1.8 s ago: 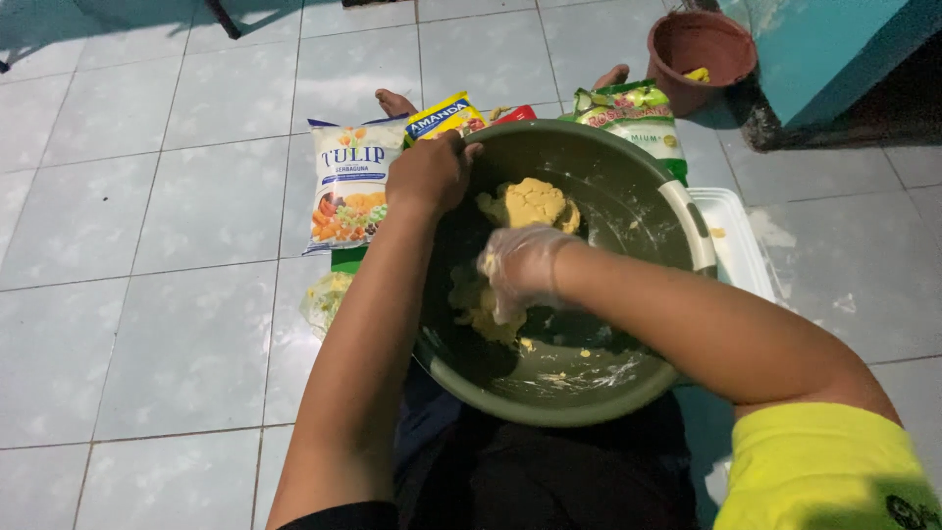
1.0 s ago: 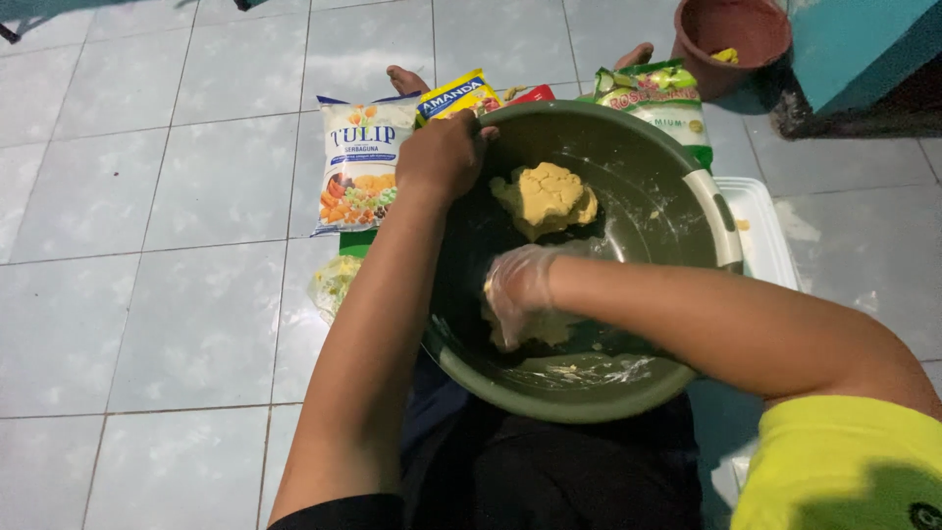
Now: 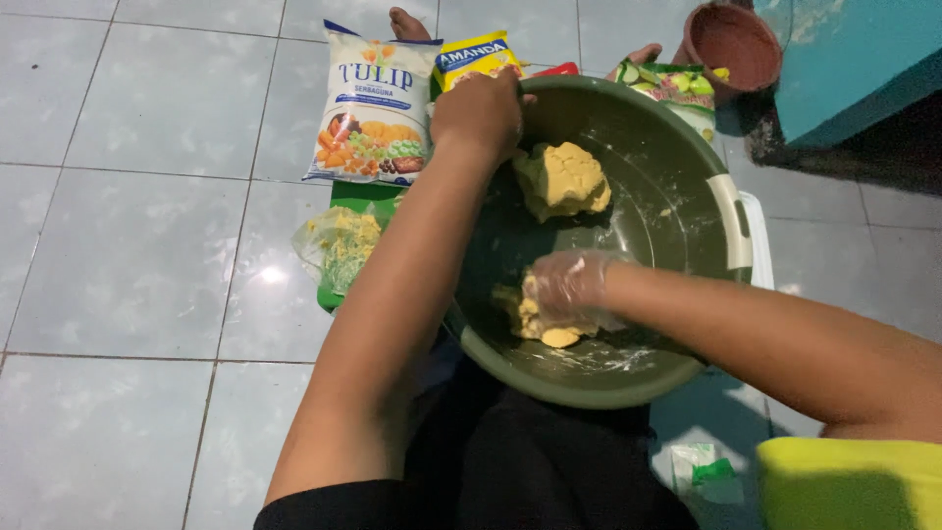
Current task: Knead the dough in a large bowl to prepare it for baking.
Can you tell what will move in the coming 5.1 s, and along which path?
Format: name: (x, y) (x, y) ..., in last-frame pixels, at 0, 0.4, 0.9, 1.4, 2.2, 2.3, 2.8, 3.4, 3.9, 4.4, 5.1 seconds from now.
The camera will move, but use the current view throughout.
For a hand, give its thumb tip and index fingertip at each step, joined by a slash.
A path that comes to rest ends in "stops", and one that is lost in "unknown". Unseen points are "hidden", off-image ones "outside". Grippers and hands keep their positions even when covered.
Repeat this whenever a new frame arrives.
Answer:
smaller lump of yellow dough: (548, 315) (567, 314) (543, 310) (565, 304) (550, 314) (551, 314) (567, 301) (533, 299) (512, 290) (499, 293) (496, 306)
left hand: (528, 96)/(506, 76) (534, 96)/(512, 82) (535, 96)/(518, 90) (531, 100)/(510, 78) (533, 99)/(510, 79) (536, 98)/(511, 85) (536, 98)/(514, 79) (535, 98)/(513, 84) (536, 98)/(512, 82) (538, 102)/(517, 72) (537, 101)/(522, 89)
right hand: (541, 318)/(563, 312) (535, 325)/(549, 291) (514, 315)/(531, 304) (586, 300)/(587, 304) (552, 328)/(573, 305) (539, 336)/(567, 300) (595, 303)/(577, 266) (569, 308)/(570, 318) (524, 296)/(536, 294) (544, 303)/(545, 294) (499, 295)/(497, 282)

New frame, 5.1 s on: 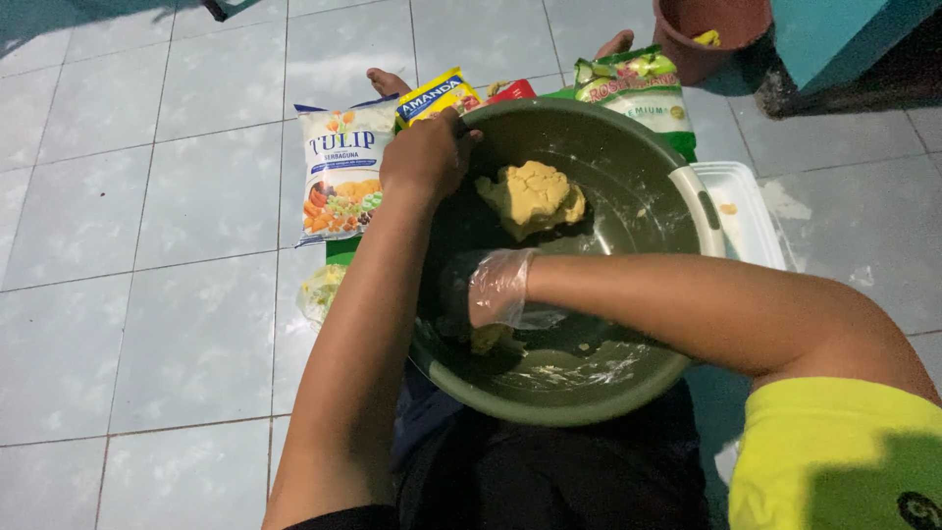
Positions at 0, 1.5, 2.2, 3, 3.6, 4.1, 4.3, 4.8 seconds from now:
smaller lump of yellow dough: (490, 327) (517, 318) (528, 302) (539, 299) (523, 299) (517, 317) (512, 327) (558, 306)
right hand: (489, 316)/(489, 304) (502, 302)/(529, 284) (498, 303)/(518, 272) (574, 306)/(596, 313) (527, 304)/(542, 289) (496, 323)/(516, 288) (506, 333)/(519, 304) (572, 326)/(588, 304)

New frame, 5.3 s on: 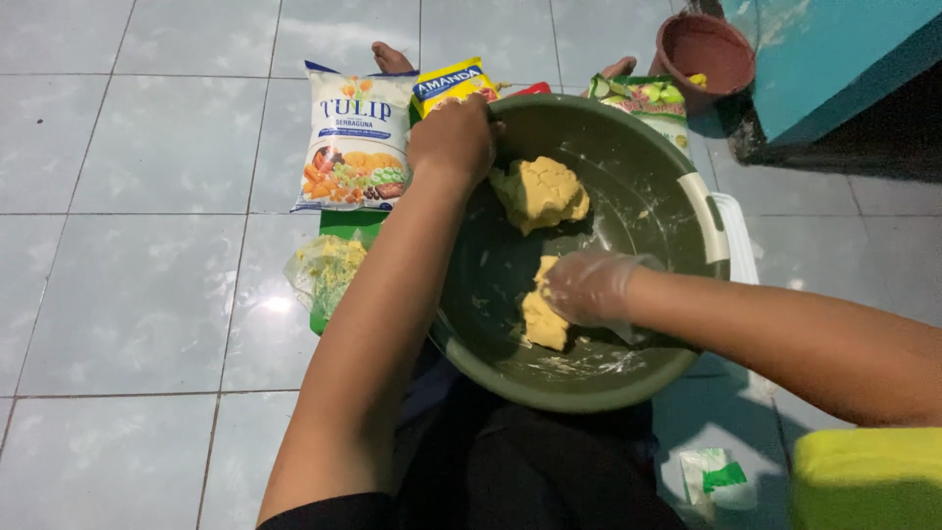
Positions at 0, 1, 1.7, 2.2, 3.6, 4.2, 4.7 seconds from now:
smaller lump of yellow dough: (548, 309) (545, 292) (513, 315) (515, 311) (560, 315) (549, 314) (552, 308)
right hand: (573, 310)/(586, 299) (543, 279)/(575, 271) (535, 316)/(525, 314) (512, 289)/(530, 294) (595, 342)/(587, 308) (542, 300)/(553, 290) (574, 289)/(587, 255)

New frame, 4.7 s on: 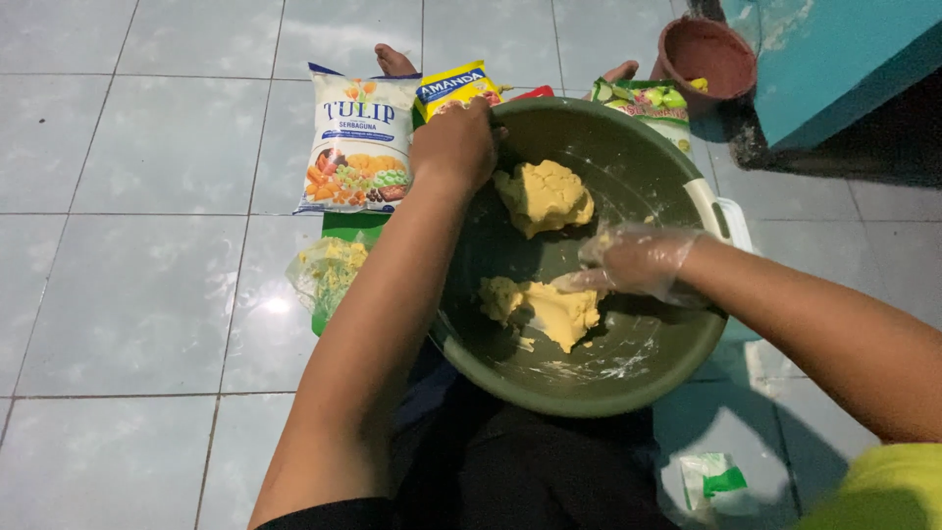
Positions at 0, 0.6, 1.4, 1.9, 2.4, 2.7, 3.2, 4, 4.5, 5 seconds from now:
smaller lump of yellow dough: (548, 308) (523, 318) (524, 307) (545, 318) (532, 319) (518, 321) (532, 317) (551, 322) (545, 318) (529, 315)
left hand: (499, 128)/(481, 110) (477, 133)/(476, 109) (479, 130)/(483, 113) (503, 127)/(486, 121) (469, 130)/(473, 101) (473, 129)/(473, 105) (476, 133)/(479, 110) (499, 131)/(484, 120) (477, 135)/(478, 112) (479, 130)/(478, 114)
right hand: (569, 288)/(583, 256) (531, 334)/(546, 329) (505, 262)/(526, 269) (505, 316)/(525, 304) (567, 324)/(560, 330) (539, 330)/(554, 335) (530, 307)/(558, 307) (521, 347)/(540, 317) (575, 321)/(543, 316) (522, 306)/(539, 294)

